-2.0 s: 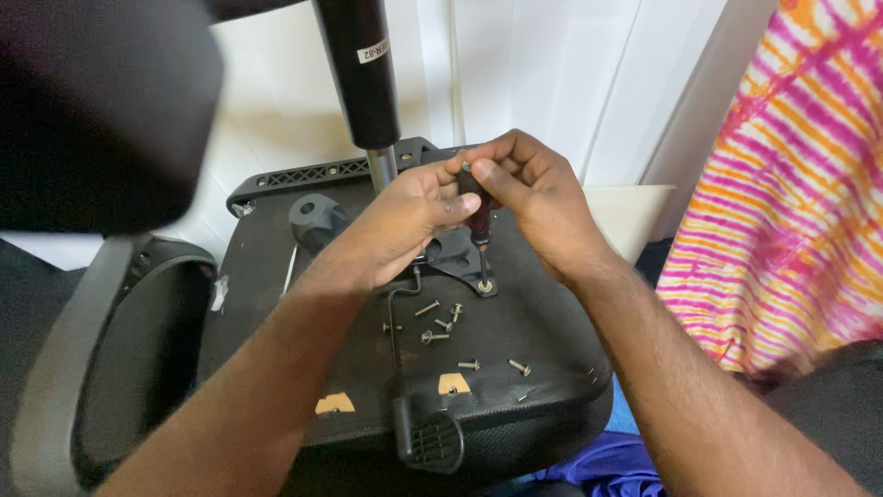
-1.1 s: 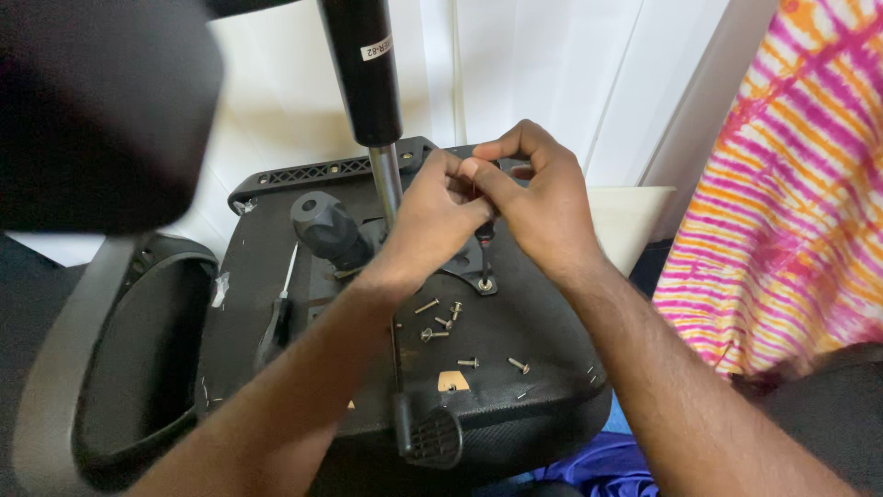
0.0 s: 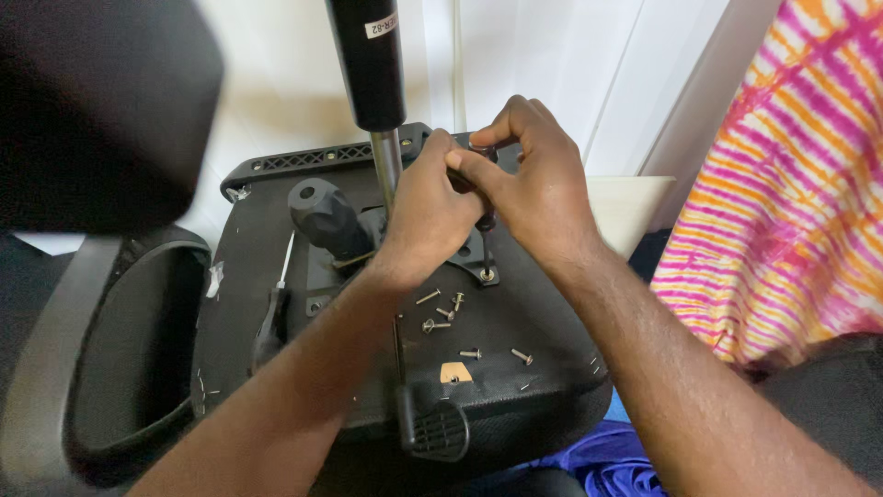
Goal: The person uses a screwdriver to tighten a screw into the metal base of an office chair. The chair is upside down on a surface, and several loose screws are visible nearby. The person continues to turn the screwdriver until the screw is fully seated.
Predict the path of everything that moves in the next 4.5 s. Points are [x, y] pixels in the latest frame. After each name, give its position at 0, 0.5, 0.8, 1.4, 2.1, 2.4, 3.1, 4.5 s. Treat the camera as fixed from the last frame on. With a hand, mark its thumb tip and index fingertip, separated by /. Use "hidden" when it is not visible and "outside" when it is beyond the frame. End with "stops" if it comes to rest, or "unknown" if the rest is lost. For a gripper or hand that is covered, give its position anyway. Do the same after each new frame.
left hand: [487, 186]/[463, 168] [495, 191]/[506, 163] [500, 194]/[494, 160] [500, 184]/[480, 160] [503, 191]/[482, 167] [510, 188]/[468, 170] [498, 192]/[502, 168] [491, 189]/[484, 167]
right hand: [457, 158]/[486, 151] [489, 149]/[485, 149] [490, 146]/[487, 149] [473, 155]/[480, 149] [484, 155]/[488, 147] [466, 156]/[487, 150] [502, 144]/[495, 148] [500, 142]/[493, 141]

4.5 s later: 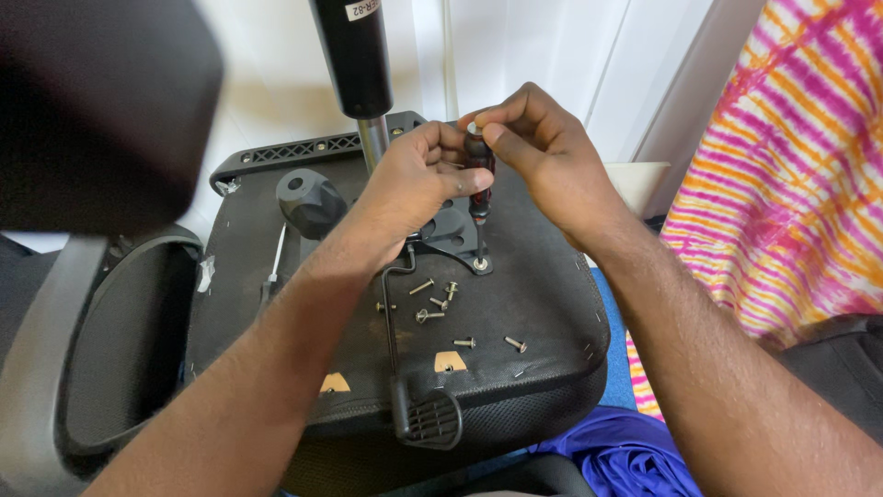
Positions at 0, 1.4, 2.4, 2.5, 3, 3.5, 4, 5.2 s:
right hand: [492, 127]/[485, 127] [465, 147]/[487, 134] [488, 130]/[485, 129] [477, 137]/[486, 134] [453, 145]/[480, 139] [485, 130]/[482, 133] [483, 130]/[484, 131] [491, 129]/[495, 133]

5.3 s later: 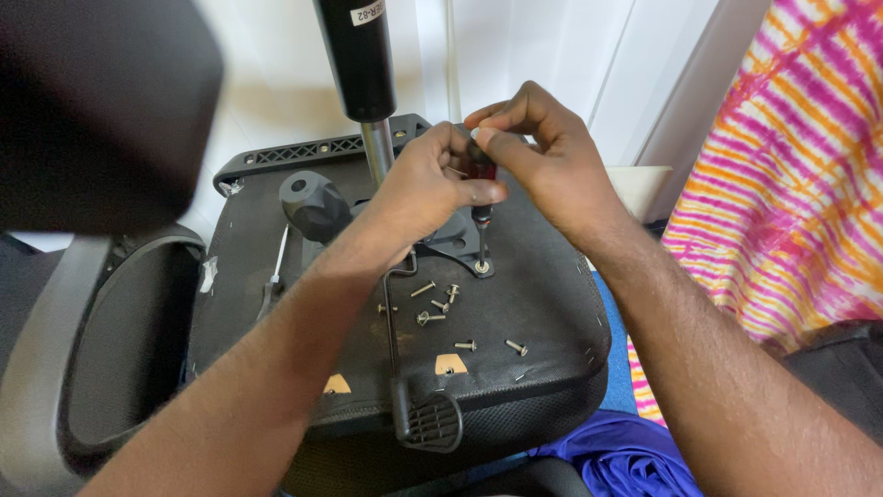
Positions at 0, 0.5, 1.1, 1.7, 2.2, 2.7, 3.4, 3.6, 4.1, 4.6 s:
left hand: [501, 186]/[483, 160] [506, 179]/[481, 147] [493, 175]/[486, 146] [489, 174]/[465, 158] [484, 169]/[494, 151] [503, 177]/[478, 151] [491, 173]/[499, 146] [490, 178]/[496, 156] [509, 179]/[468, 156] [487, 166]/[478, 130]
right hand: [486, 131]/[491, 131] [463, 141]/[482, 139] [490, 127]/[484, 129] [449, 148]/[475, 144] [496, 130]/[491, 135] [474, 145]/[489, 137] [497, 124]/[490, 122] [502, 123]/[488, 129] [465, 144]/[485, 134] [487, 127]/[482, 126]

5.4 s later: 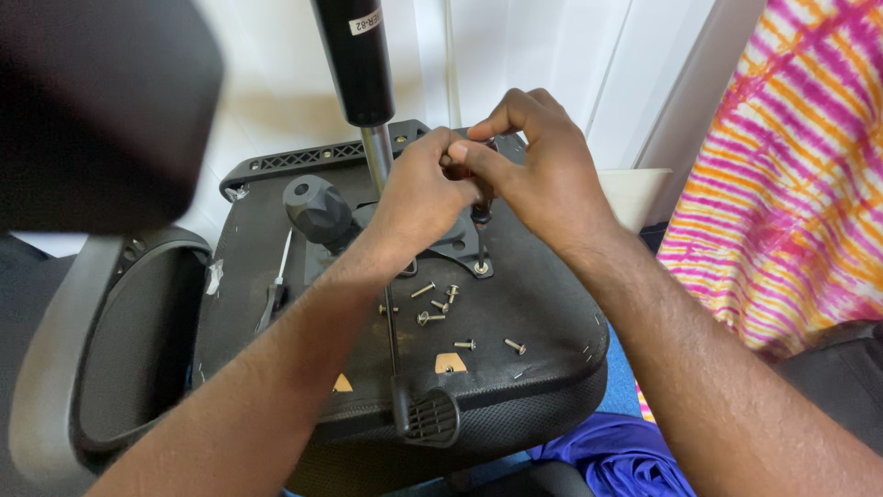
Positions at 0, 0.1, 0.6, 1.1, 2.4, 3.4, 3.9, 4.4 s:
left hand: [483, 182]/[474, 159] [483, 182]/[462, 162] [489, 179]/[498, 158] [500, 183]/[482, 157] [488, 184]/[475, 163] [489, 175]/[495, 158] [493, 176]/[457, 156] [488, 178]/[495, 147]
right hand: [458, 153]/[479, 140] [452, 156]/[477, 143] [489, 133]/[482, 130] [479, 146]/[483, 139] [483, 143]/[478, 136] [498, 131]/[486, 133] [453, 152]/[480, 144] [475, 144]/[471, 140]

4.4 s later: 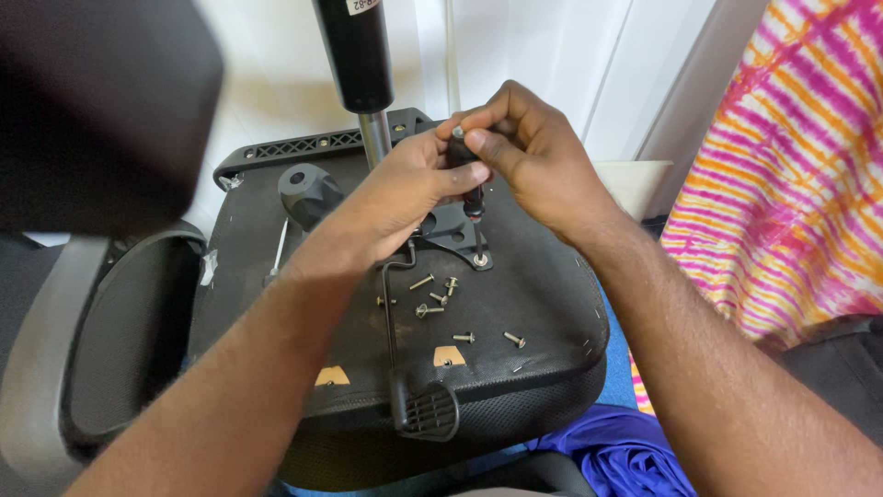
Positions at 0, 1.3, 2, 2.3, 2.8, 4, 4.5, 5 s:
left hand: [486, 170]/[494, 138] [504, 171]/[479, 157] [494, 184]/[487, 159] [495, 176]/[467, 162] [483, 175]/[483, 159] [496, 169]/[496, 153] [489, 170]/[489, 157] [494, 171]/[455, 145]
right hand: [474, 134]/[470, 130] [482, 133]/[486, 132] [496, 129]/[482, 133] [461, 146]/[483, 132] [484, 137]/[485, 132] [483, 129]/[491, 129] [492, 128]/[480, 128] [455, 140]/[474, 130]

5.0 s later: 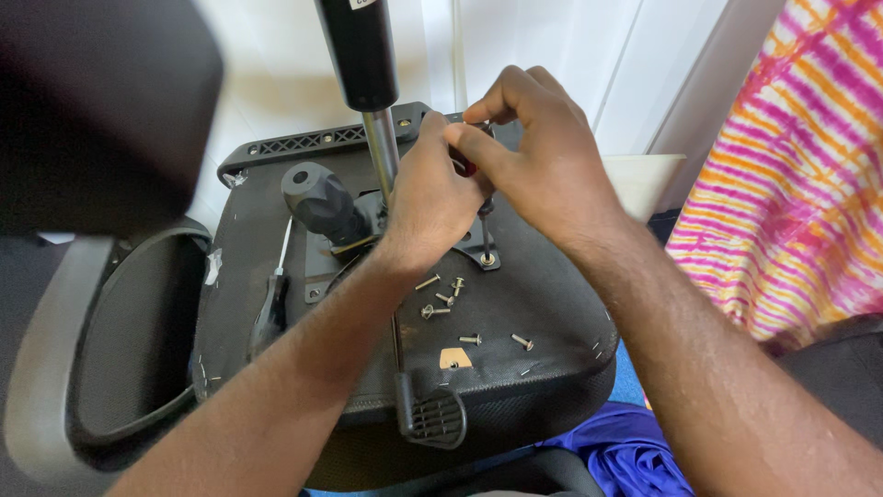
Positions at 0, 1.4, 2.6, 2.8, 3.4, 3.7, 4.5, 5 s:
left hand: [499, 167]/[459, 140] [499, 169]/[477, 143] [499, 166]/[462, 146] [501, 174]/[479, 144] [491, 166]/[496, 150] [501, 169]/[468, 145] [492, 170]/[506, 152] [506, 169]/[476, 148]
right hand: [460, 135]/[480, 125] [465, 139]/[497, 133] [459, 141]/[490, 131] [469, 132]/[494, 127] [494, 122]/[489, 123] [454, 142]/[489, 127] [502, 118]/[490, 128] [470, 142]/[490, 124]

